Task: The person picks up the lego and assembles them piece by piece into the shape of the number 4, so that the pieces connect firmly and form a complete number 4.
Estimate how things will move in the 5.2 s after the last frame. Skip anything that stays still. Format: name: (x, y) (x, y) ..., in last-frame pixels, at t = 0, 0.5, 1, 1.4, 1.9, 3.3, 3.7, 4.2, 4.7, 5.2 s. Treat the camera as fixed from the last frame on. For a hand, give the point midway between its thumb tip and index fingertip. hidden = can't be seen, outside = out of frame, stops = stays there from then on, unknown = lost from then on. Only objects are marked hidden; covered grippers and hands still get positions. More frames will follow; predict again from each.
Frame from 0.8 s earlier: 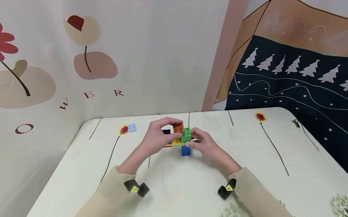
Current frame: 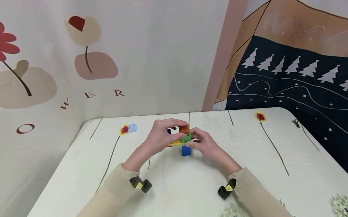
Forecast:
left hand: (182, 131) (183, 132) (183, 131) (183, 131) (184, 129) (184, 130) (182, 127) (140, 116) (128, 121) (127, 124)

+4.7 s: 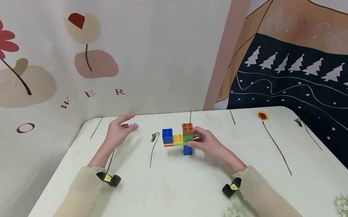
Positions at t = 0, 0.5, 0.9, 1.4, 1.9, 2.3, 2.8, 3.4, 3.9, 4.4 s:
light blue lego brick: (134, 127) (134, 127) (134, 127) (134, 127) (141, 126) (151, 127) (159, 128) (165, 130) stops
left hand: (129, 121) (128, 123) (130, 125) (130, 127) (138, 125) (147, 126) (156, 127) (162, 131) stops

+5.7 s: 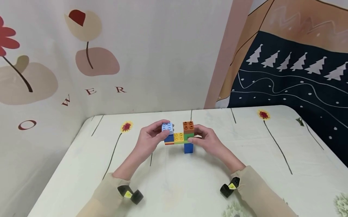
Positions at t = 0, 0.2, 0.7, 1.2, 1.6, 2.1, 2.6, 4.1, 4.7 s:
brown lego brick: (188, 127) (188, 127) (188, 127) (188, 127) (188, 127) (188, 128) (189, 127) (191, 113) (189, 114)
light blue lego brick: (167, 128) (167, 128) (168, 129) (168, 128) (168, 129) (168, 129) (168, 130) (174, 114) (173, 116)
multicolored lego assembly: (181, 139) (181, 139) (181, 139) (181, 139) (181, 139) (181, 140) (182, 140) (185, 129) (184, 129)
left hand: (165, 127) (165, 127) (166, 128) (166, 128) (166, 129) (164, 131) (162, 137) (166, 125) (166, 126)
right hand: (183, 134) (183, 134) (183, 134) (183, 133) (183, 134) (183, 134) (183, 134) (188, 123) (187, 125)

